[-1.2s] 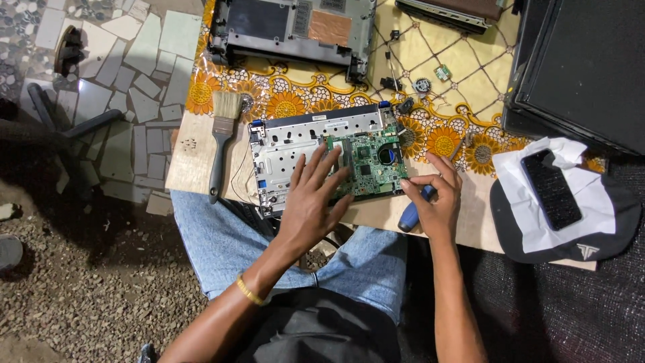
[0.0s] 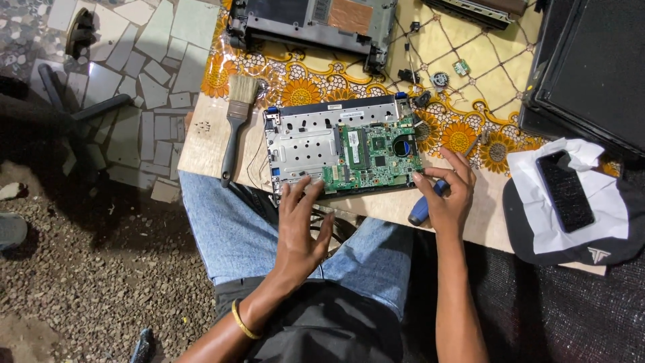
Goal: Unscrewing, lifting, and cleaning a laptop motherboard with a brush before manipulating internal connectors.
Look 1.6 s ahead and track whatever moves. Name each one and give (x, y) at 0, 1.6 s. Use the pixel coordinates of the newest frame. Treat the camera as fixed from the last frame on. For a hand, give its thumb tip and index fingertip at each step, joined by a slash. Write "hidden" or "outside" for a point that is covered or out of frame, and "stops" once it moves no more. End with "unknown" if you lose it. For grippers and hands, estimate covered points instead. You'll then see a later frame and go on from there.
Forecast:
left hand: (333, 212)/(326, 179) (319, 219)/(316, 190)

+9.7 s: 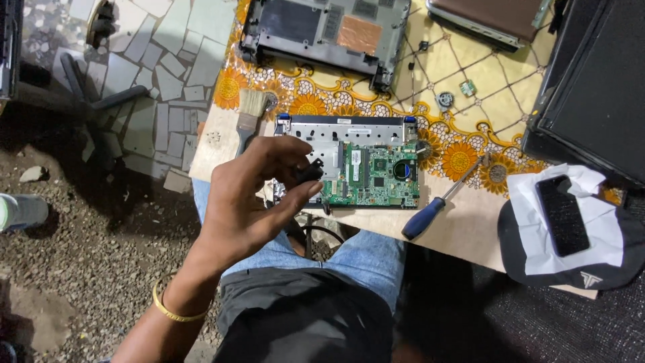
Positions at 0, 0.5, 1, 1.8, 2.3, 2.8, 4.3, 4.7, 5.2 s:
green laptop motherboard: (378, 174) (378, 174) (378, 174) (378, 174) (388, 175) (390, 173) stops
small black wired speaker assembly: (310, 171) (313, 176) (341, 200) (348, 205) (380, 224) (391, 215) (410, 205) (401, 203) (402, 200)
left hand: (319, 190)/(310, 151) (323, 193)/(313, 151) (350, 208)/(351, 180) (364, 210)/(364, 198) (367, 204)/(361, 143) (370, 198)/(355, 151) (370, 195)/(359, 146) (371, 192)/(361, 144) (377, 193)/(370, 178)

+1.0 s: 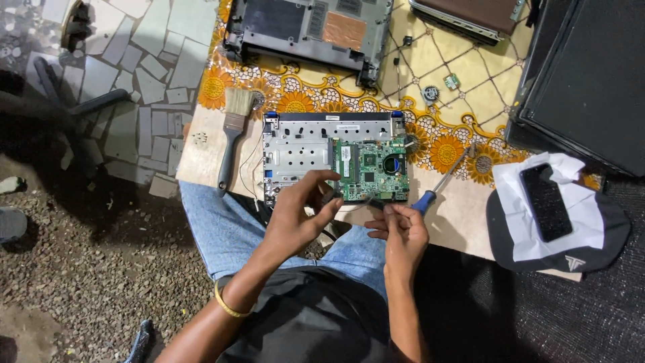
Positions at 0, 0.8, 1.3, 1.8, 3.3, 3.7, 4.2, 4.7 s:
green laptop motherboard: (368, 170) (368, 170) (376, 170) (378, 168) (379, 164) stops
small black wired speaker assembly: (332, 197) (339, 201) (371, 219) (381, 210) (399, 200) (390, 198) (391, 195) (395, 193)
left hand: (340, 204)/(340, 176) (355, 206)/(354, 194) (357, 201)/(349, 140) (360, 194)/(344, 149) (359, 192)/(347, 143) (361, 188)/(349, 141) (367, 188)/(359, 174) (357, 194)/(366, 173)
right hand: (391, 208)/(392, 207) (401, 210)/(404, 209) (384, 222)/(386, 219) (393, 210)/(394, 208) (400, 201)/(406, 198) (390, 200)/(392, 194) (390, 198)/(395, 193) (399, 203)/(397, 193)

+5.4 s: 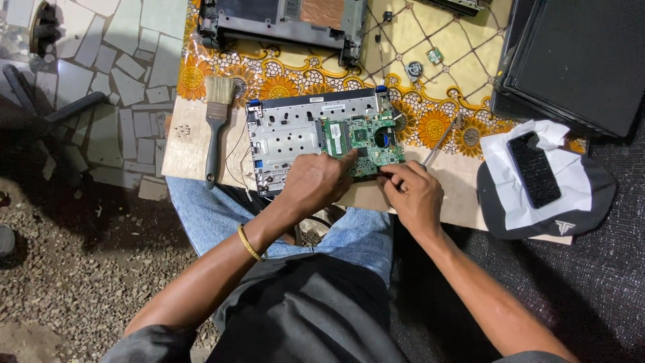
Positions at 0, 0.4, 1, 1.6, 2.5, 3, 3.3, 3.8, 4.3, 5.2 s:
left hand: (343, 173)/(354, 152) (346, 175)/(354, 152) (347, 174)/(355, 150) (342, 172)/(353, 151) (336, 171)/(351, 151) (345, 170)/(353, 151) (346, 170)/(350, 156) (348, 173)/(349, 158) (360, 174)/(358, 161) (378, 172)/(378, 174)
right hand: (389, 180)/(384, 172) (395, 182)/(388, 173) (393, 177)/(386, 164) (393, 185)/(386, 172) (386, 174)/(388, 156) (385, 174)/(390, 156) (383, 175)/(385, 161) (388, 178)/(389, 175) (385, 187)/(386, 185) (395, 161)/(400, 152)

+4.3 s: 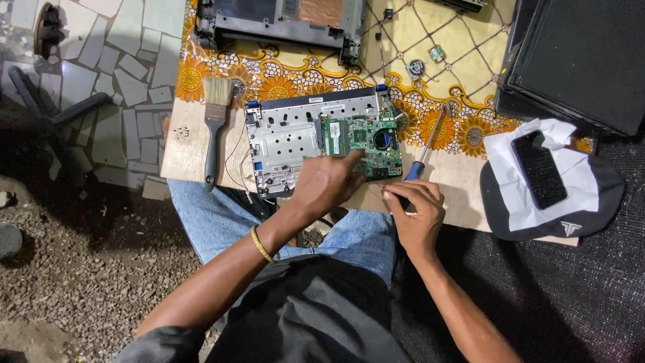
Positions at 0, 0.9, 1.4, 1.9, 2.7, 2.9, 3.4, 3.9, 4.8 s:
left hand: (361, 176)/(359, 163) (380, 175)/(380, 176) (373, 176)/(381, 167) (363, 204)/(356, 177) (324, 183)/(317, 161) (325, 183)/(318, 157) (317, 182)/(307, 150) (315, 176)/(312, 150) (316, 179)/(314, 151)
right hand: (387, 190)/(387, 188) (397, 163)/(402, 154) (394, 154)/(401, 147) (388, 164)/(403, 147) (384, 173)/(385, 160) (384, 172)/(385, 160) (385, 172)/(389, 161) (386, 162)/(389, 154) (385, 165)/(388, 153)

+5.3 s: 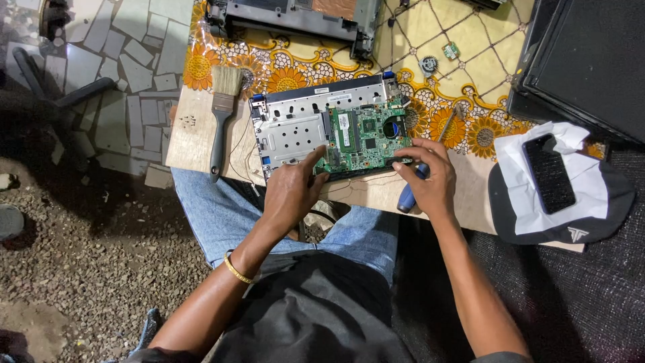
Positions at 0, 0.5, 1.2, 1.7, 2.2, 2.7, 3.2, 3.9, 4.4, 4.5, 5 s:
left hand: (323, 176)/(324, 146) (329, 186)/(326, 153) (307, 186)/(311, 165) (300, 174)/(312, 170) (297, 176)/(311, 173) (291, 181)/(310, 168) (297, 178)/(310, 173) (298, 181)/(308, 172) (299, 191)/(296, 178) (300, 188)/(297, 176) (299, 178)/(298, 175)
right hand: (394, 164)/(397, 153) (396, 165)/(399, 150) (404, 159)/(411, 152) (339, 176)/(343, 172) (330, 184)/(334, 184) (329, 188)/(333, 188) (330, 188)/(333, 189) (331, 194)/(333, 194) (339, 180)/(340, 181) (340, 173)/(341, 174) (340, 157)/(340, 158)

